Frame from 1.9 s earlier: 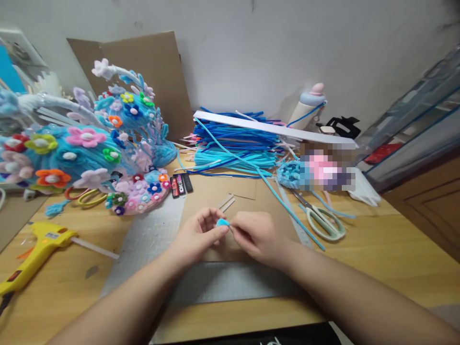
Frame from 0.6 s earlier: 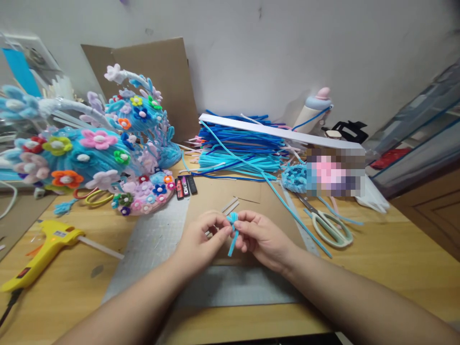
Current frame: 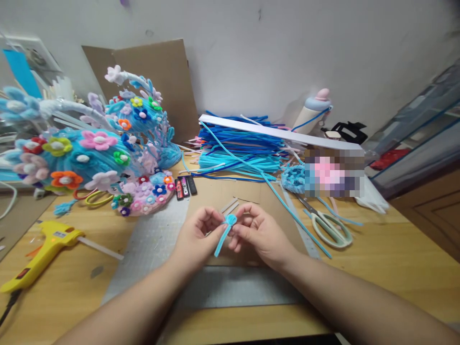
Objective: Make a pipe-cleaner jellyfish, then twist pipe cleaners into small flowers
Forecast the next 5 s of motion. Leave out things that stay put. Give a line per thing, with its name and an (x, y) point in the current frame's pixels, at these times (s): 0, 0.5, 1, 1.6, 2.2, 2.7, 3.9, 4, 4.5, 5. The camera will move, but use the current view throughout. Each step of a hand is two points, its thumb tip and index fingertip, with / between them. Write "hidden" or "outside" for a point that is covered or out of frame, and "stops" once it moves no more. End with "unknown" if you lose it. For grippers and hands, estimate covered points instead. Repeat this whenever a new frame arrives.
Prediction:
light blue pipe-cleaner flower: (230, 221) (230, 224) (230, 225) (231, 226) (227, 226) (227, 226) (229, 238) (229, 237) (231, 236) (231, 242)
left hand: (230, 225)/(222, 223) (226, 230)/(227, 230) (224, 232)/(226, 233) (236, 228)/(229, 226) (237, 229)/(229, 223) (231, 226)/(230, 224) (230, 240)/(230, 235) (230, 240)/(229, 235) (232, 235)/(232, 230) (236, 235)/(231, 235)
right hand: (231, 228)/(236, 219) (229, 233)/(234, 224) (228, 234)/(234, 231) (231, 234)/(237, 225) (229, 229)/(231, 232) (230, 231)/(231, 230) (229, 238)/(237, 235) (230, 236)/(238, 235) (232, 236)/(228, 227) (236, 243)/(236, 244)

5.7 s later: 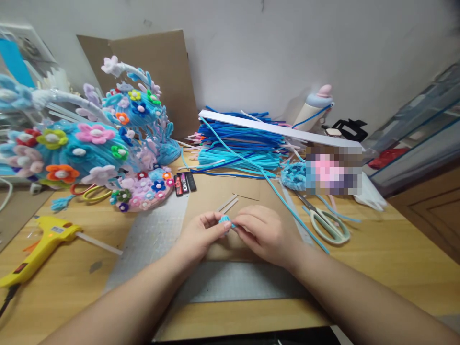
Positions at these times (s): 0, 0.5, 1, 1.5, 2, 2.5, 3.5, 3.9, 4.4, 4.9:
right hand: (239, 229)/(231, 229) (236, 231)/(232, 234) (230, 223)/(237, 228) (234, 221)/(238, 224) (234, 227)/(229, 229) (234, 229)/(230, 236) (231, 224)/(227, 228) (235, 229)/(231, 233) (236, 232)/(236, 240) (233, 229)/(238, 235)

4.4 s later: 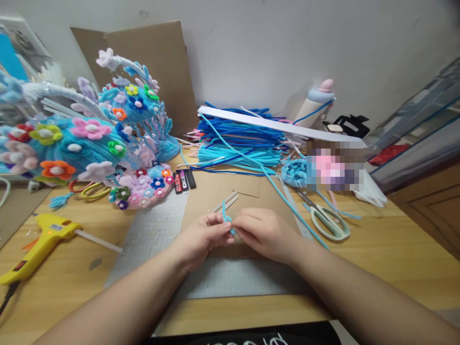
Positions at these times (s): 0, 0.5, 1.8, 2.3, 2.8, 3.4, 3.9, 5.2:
left hand: (236, 226)/(232, 227) (238, 226)/(232, 227) (227, 212)/(223, 210) (236, 231)/(237, 233) (235, 223)/(233, 228) (236, 225)/(230, 223) (236, 227)/(230, 227) (234, 221)/(230, 226)
right hand: (236, 229)/(235, 237) (232, 226)/(238, 231) (234, 223)/(238, 223) (235, 227)/(237, 229) (238, 230)/(233, 232) (234, 225)/(240, 230) (237, 226)/(236, 230) (236, 226)/(232, 231)

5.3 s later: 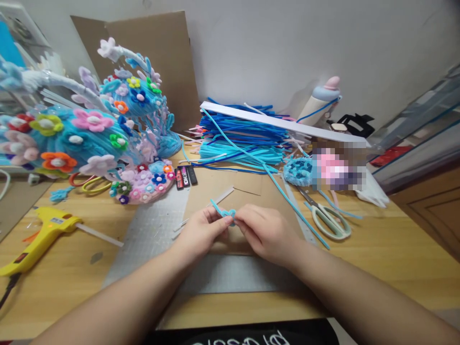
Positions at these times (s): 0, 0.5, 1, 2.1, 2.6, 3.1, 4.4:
light blue pipe-cleaner flower: (228, 214) (230, 215) (234, 214) (237, 220) (233, 216) (233, 221) (235, 217)
left hand: (237, 218)/(231, 222) (238, 219)/(231, 215) (231, 209)/(230, 212) (239, 218)/(233, 214) (230, 222)/(232, 218) (227, 227)/(231, 224) (232, 221)/(232, 217)
right hand: (240, 224)/(236, 229) (236, 220)/(241, 224) (237, 215)/(238, 216) (235, 216)/(236, 218) (232, 217)/(234, 223) (231, 220)/(234, 225) (233, 217)/(234, 220)

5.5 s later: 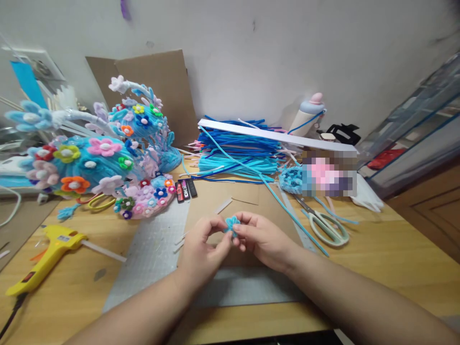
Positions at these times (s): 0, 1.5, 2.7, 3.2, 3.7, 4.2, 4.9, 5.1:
light blue pipe-cleaner flower: (232, 225) (235, 229) (234, 230) (233, 237) (233, 223) (232, 228) stops
left hand: (229, 233)/(228, 231) (229, 232)/(231, 228) (235, 227)/(230, 233) (237, 233)/(229, 239) (231, 225)/(228, 221) (228, 233)/(231, 232) (234, 226)/(229, 230) (236, 228)/(229, 230)
right hand: (233, 226)/(231, 225) (234, 227)/(235, 224) (231, 232)/(236, 232) (230, 242)/(235, 241) (234, 223)/(238, 225) (232, 227)/(235, 229) (230, 227)/(234, 228) (228, 231)/(231, 230)

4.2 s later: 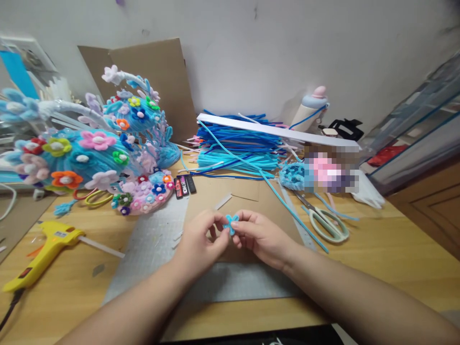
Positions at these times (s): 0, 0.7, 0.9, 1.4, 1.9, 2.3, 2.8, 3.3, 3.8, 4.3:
left hand: (227, 230)/(230, 228) (233, 223)/(228, 226) (235, 224)/(228, 227) (231, 228)/(225, 233) (230, 224)/(229, 232) (228, 227)/(229, 232) (227, 228)/(226, 236) (232, 223)/(227, 228) (231, 231)/(228, 238) (233, 224)/(227, 226)
right hand: (231, 224)/(234, 226) (229, 224)/(233, 224) (227, 227)/(230, 227) (229, 228)/(233, 228) (228, 226)/(232, 228) (232, 229)/(233, 235) (234, 230)/(235, 240) (232, 226)/(233, 233) (232, 230)/(242, 242) (232, 226)/(239, 237)

